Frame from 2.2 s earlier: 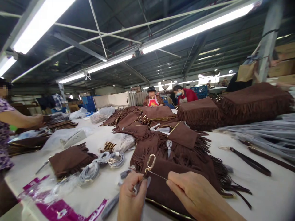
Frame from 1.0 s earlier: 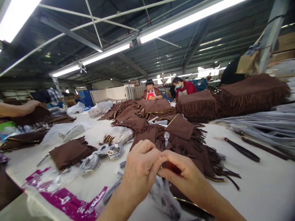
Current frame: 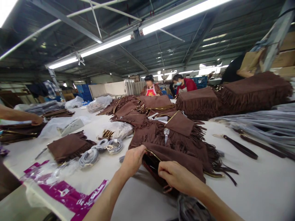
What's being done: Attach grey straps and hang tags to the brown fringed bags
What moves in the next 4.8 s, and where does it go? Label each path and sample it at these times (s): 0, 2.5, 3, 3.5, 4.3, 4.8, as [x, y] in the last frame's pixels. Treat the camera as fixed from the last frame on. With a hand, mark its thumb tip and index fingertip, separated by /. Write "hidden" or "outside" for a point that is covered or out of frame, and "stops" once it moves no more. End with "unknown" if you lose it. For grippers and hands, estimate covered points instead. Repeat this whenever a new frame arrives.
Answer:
coiled grey strap with gold clasps: [193, 210] [193, 210] [193, 210] [193, 210] [239, 218] outside
right hand: [164, 173]/[163, 181] [211, 177]/[208, 181] [209, 178]/[208, 180] [213, 187]/[204, 180] [208, 175]/[207, 175] [206, 172]/[203, 174]

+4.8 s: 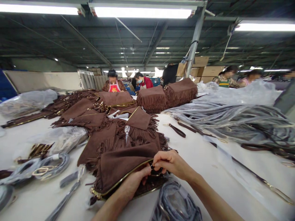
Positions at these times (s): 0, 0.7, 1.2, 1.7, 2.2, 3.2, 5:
brown fringed bag with gold zipper: [127, 168] [125, 168] [126, 169] [126, 168] [127, 168] [130, 168] [134, 189]
left hand: [152, 167]/[149, 173] [149, 167]/[147, 173] [150, 169]/[152, 169] [150, 169]/[150, 171] [148, 168]/[148, 170] [115, 195]/[131, 177] outside
right hand: [156, 165]/[154, 168] [150, 164]/[146, 160] [153, 167]/[144, 162] [153, 166]/[148, 164] [150, 165]/[151, 171] outside/[170, 198] outside

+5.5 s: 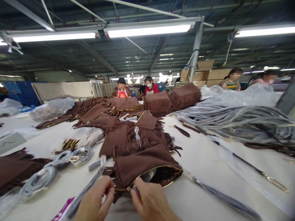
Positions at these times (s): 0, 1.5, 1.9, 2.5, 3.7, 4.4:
brown fringed bag with gold zipper: [145, 166] [139, 165] stops
brown paper hang tag with white string: hidden hidden hidden [107, 167] [172, 197] [198, 212]
left hand: [115, 187]/[111, 197] [80, 145]/[77, 144] [70, 136]/[70, 137] [106, 131]/[102, 135] [151, 169]/[150, 172] [159, 174]/[156, 183]

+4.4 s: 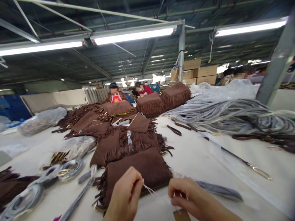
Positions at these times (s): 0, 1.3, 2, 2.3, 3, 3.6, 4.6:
brown fringed bag with gold zipper: [136, 174] [127, 180] [125, 180] [125, 181] [120, 183] [121, 182] [126, 174]
brown paper hang tag with white string: [181, 215] [211, 198] [206, 194] [184, 176] [187, 185] stops
left hand: [143, 180]/[140, 191] [167, 170]/[175, 167] [169, 175]/[170, 176] [165, 174]/[168, 174] [160, 176]/[163, 172] [160, 176]/[162, 172] [159, 165]/[161, 170]
right hand: [174, 199]/[172, 202] [178, 170]/[178, 177] [179, 170]/[182, 176] [166, 154]/[170, 160] [165, 165]/[166, 170] [165, 167]/[164, 170] [167, 171]/[162, 171]

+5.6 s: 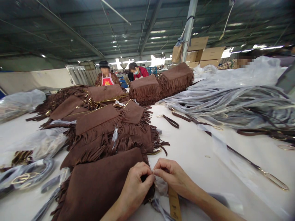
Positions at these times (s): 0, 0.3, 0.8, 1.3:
brown paper hang tag with white string: [175, 206] [175, 203] [149, 169] [152, 167]
left hand: [153, 175]/[153, 185] [152, 171]/[150, 179] [141, 164]/[139, 169] [142, 165]/[145, 170]
right hand: [153, 170]/[156, 177] [153, 171]/[156, 174] [158, 174]/[153, 165] [154, 165]/[159, 167]

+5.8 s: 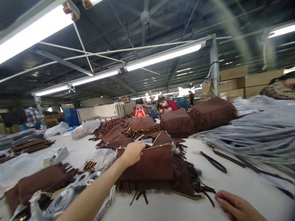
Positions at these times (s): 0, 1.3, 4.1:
brown fringed bag with gold zipper: [147, 165] [148, 215] hidden
left hand: [141, 154]/[144, 153] outside unknown
right hand: [213, 199]/[218, 208] [165, 200]/[163, 201] unknown

